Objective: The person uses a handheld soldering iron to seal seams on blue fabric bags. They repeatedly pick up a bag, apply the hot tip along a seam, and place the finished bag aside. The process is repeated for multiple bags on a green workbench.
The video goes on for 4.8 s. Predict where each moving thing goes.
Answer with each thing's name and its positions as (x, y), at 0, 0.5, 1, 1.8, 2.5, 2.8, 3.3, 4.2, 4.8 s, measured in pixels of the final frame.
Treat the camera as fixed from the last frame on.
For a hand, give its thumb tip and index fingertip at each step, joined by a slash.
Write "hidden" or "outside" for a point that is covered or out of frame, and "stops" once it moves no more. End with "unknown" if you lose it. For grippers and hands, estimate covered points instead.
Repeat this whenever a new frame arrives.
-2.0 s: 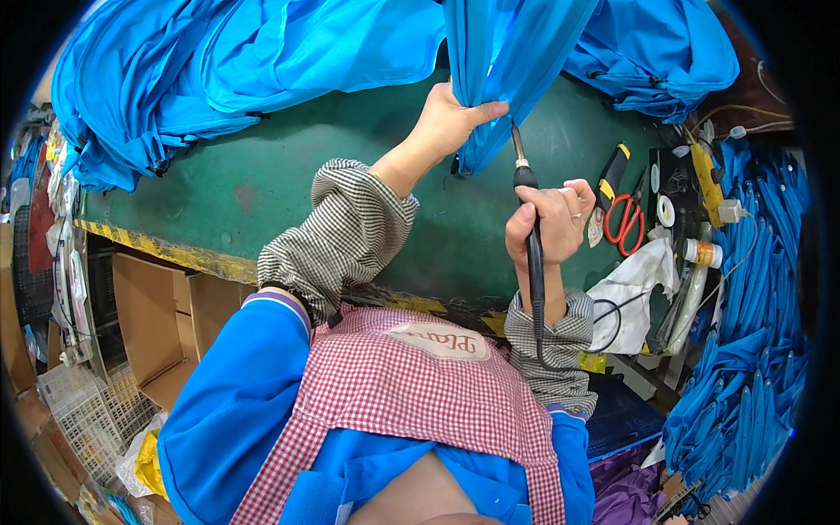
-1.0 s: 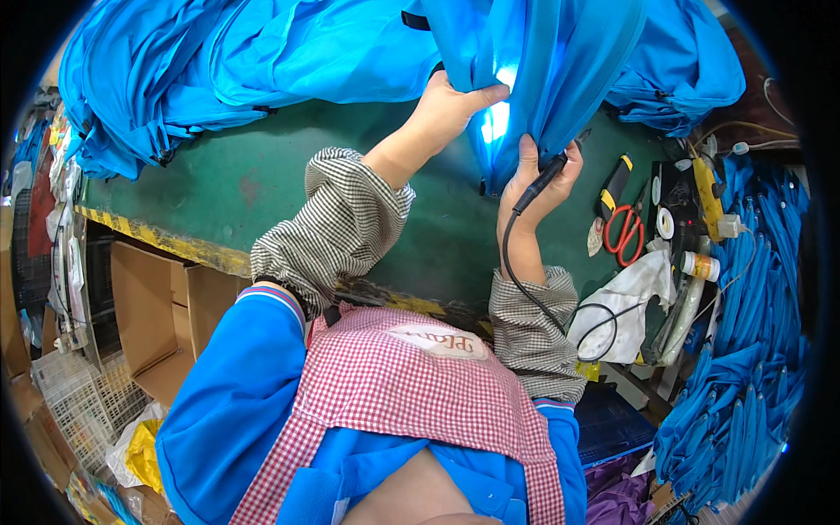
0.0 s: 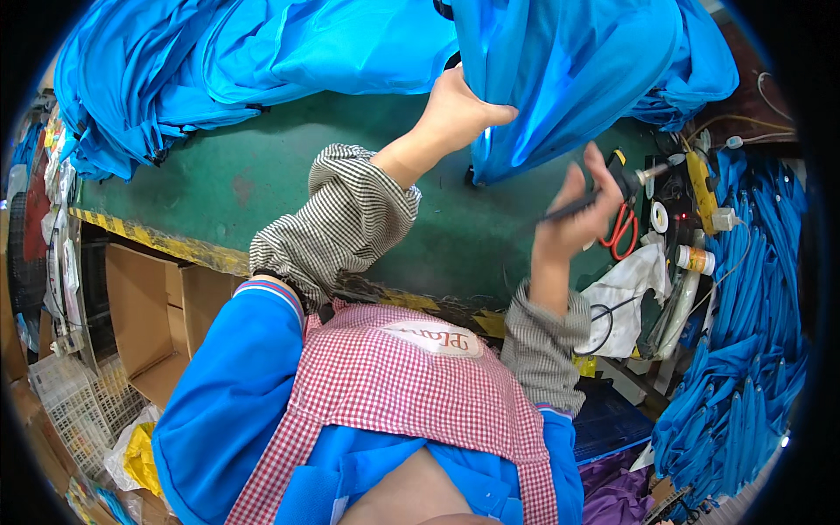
black soldering iron: (606, 193) (517, 201) (585, 85) (631, 29) (560, 27) (597, 67) (521, 203) (563, 200) (576, 216)
blue fabric bag: (558, 72) (538, 71) (520, 47) (573, 42) (539, 48) (535, 56) (555, 73) (576, 55) (576, 62)
left hand: (520, 114)/(507, 80) (521, 114)/(503, 80) (523, 174)/(524, 136) outside (495, 132)/(486, 118) (488, 128)/(481, 115) (498, 120)/(490, 118) (505, 94)/(487, 62) (496, 77)/(475, 41)
right hand: (567, 161)/(594, 160) (514, 205)/(510, 193) (533, 75)/(553, 66) (540, 10)/outside (495, 26)/(527, 5) (524, 68)/(560, 38) (516, 200)/(515, 192) (552, 222)/(555, 186) (553, 202)/(549, 196)

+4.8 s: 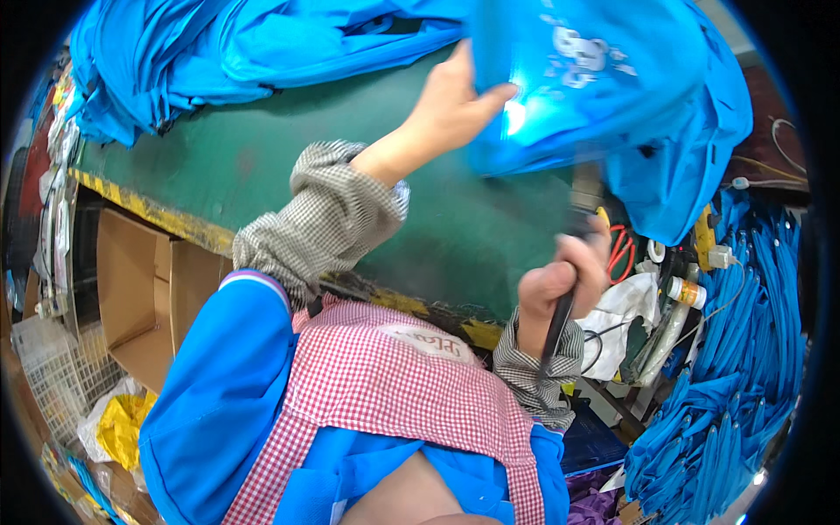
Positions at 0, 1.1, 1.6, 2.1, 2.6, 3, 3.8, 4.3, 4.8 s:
black soldering iron: (579, 236) (639, 265) (618, 229) (640, 219) (598, 98) (605, 91) (569, 223) (531, 214) (552, 187)
blue fabric bag: (604, 85) (703, 39) stops
blue fabric bag: (315, 46) (315, 46) outside (123, 21) outside (464, 21) (488, 64) (496, 74) (523, 82)
left hand: (515, 87)/(499, 48) (393, 32)/(389, 19) (270, 14)/(253, 25) unknown
right hand: (558, 220)/(554, 213) (635, 240)/(634, 243) (593, 209)/(600, 214) (616, 200)/(625, 205) (522, 65)/(568, 82) (538, 63)/(583, 77) (557, 236)/(584, 209) (532, 219)/(539, 212) (517, 146)/(553, 163)

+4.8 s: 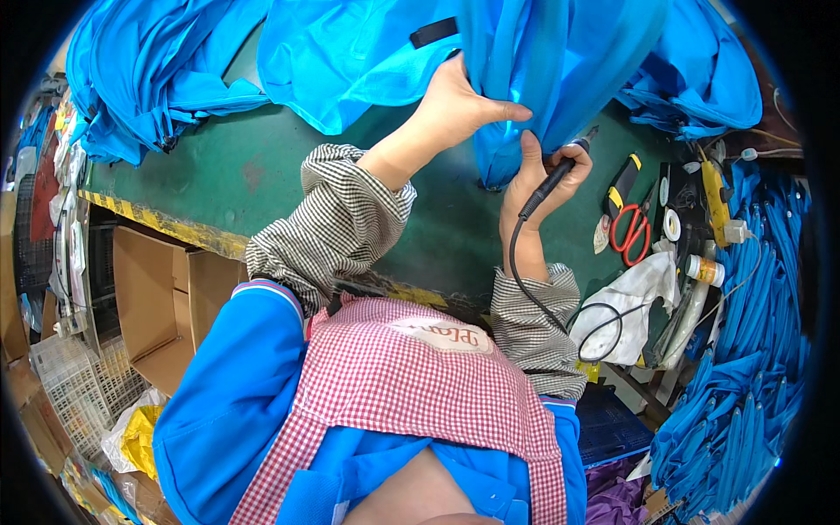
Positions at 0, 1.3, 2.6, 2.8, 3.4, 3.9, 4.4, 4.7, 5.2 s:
black soldering iron: (560, 171) (561, 231) hidden (623, 36) (590, 25) (539, 229) (575, 212) (633, 133) (528, 210)
blue fabric bag: (518, 66) (541, 77) outside (578, 40) (566, 52) (585, 74) (564, 72) (533, 55) (591, 70)
left hand: (531, 117)/(517, 70) (531, 122)/(530, 90) unknown
right hand: (521, 132)/(559, 147) (561, 248)/(570, 225) unknown

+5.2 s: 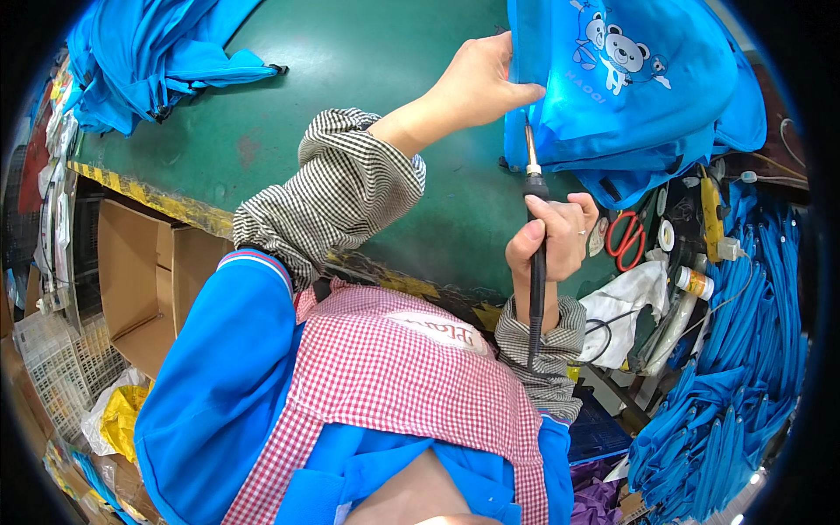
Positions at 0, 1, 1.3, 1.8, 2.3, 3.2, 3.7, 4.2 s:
black soldering iron: (537, 207) (697, 279) (678, 247) (622, 178) (598, 163) (626, 100) (613, 185) (542, 190)
blue fabric bag: (623, 79) (736, 68) outside (668, 3) stops
blue fabric bag: hidden hidden hidden (127, 23) hidden (503, 5) (503, 31) (515, 44)
left hand: (539, 94)/(533, 63) (733, 59)/(719, 54) (695, 74)/(681, 52) (140, 86)/(117, 99) (135, 1)/outside (517, 104)/(500, 71) (528, 111)/(516, 82) (531, 113)/(519, 85)
right hand: (535, 213)/(534, 195) (686, 261)/(692, 266) (669, 235)/(670, 235) (605, 159)/(605, 161) (575, 151)/(577, 150) (569, 68)/(609, 79) (576, 188)/(619, 159) (537, 186)/(537, 181)

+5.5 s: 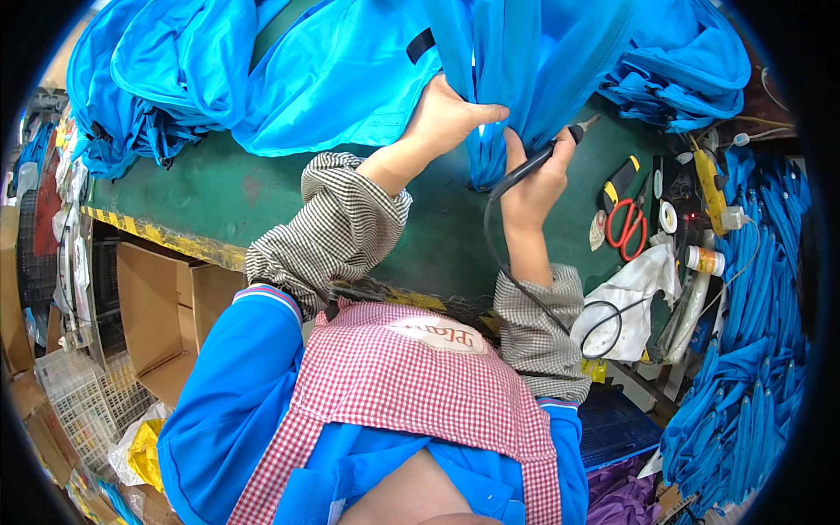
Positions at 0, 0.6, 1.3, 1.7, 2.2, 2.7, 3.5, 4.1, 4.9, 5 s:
black soldering iron: (551, 150) (522, 210) (769, 263) hidden (574, 22) outside (514, 201) (622, 113) (509, 189) (504, 176)
blue fabric bag: (505, 66) (522, 66) (570, 41) (587, 17) (535, 36) (561, 48) (575, 76) (544, 64) (599, 74) (595, 77)
right hand: (514, 133)/(557, 123) (519, 213)/(513, 201) (717, 132)/(741, 166) unknown

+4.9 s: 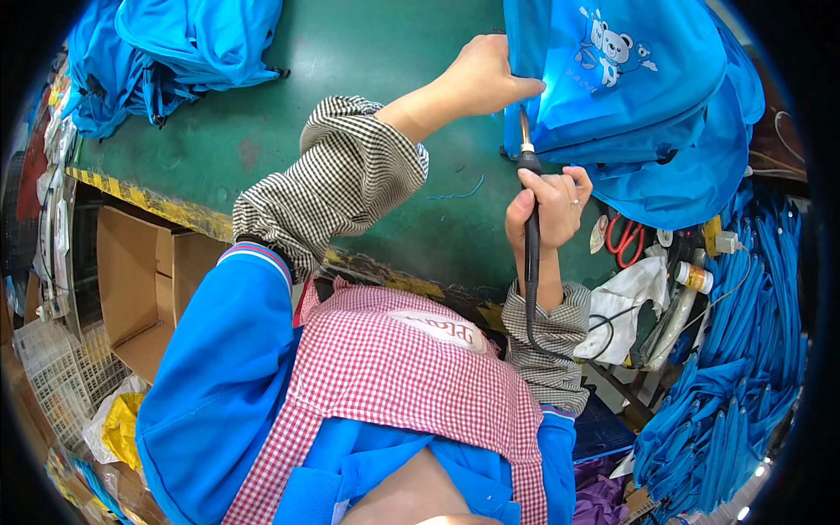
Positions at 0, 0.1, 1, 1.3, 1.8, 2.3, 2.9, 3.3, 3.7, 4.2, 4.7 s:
black soldering iron: (530, 184) (527, 170) (664, 281) (659, 267) (621, 202) (594, 150) (600, 170) (615, 180) (618, 195) (608, 209) (609, 196)
blue fabric bag: (623, 85) (620, 88) (691, 44) (679, 38) (668, 26) stops
blue fabric bag: (199, 34) (199, 34) (199, 34) (199, 34) outside (221, 5) (221, 5) (255, 19) (243, 39) (249, 38) outside
pile of blue fabric bags: (115, 76) (115, 76) (115, 76) (115, 76) (115, 76) (115, 76) (120, 42) (108, 63) (90, 79) stops
left hand: (536, 88)/(513, 76) (536, 87)/(517, 75) (699, 105)/(686, 94) (646, 110)/(652, 85) outside (171, 26)/(166, 27) (170, 80)/(152, 95) (204, 105)/(164, 127) (238, 136)/(195, 137) (225, 112)/(235, 105) outside
right hand: (524, 179)/(523, 169) (528, 177)/(530, 168) (652, 265)/(655, 268) (646, 254)/(650, 257) (601, 193)/(603, 195) (564, 143)/(570, 147) (575, 163)/(579, 158) (594, 173)/(595, 169) (601, 184)/(602, 177) (590, 197)/(591, 195) (588, 177)/(597, 178)

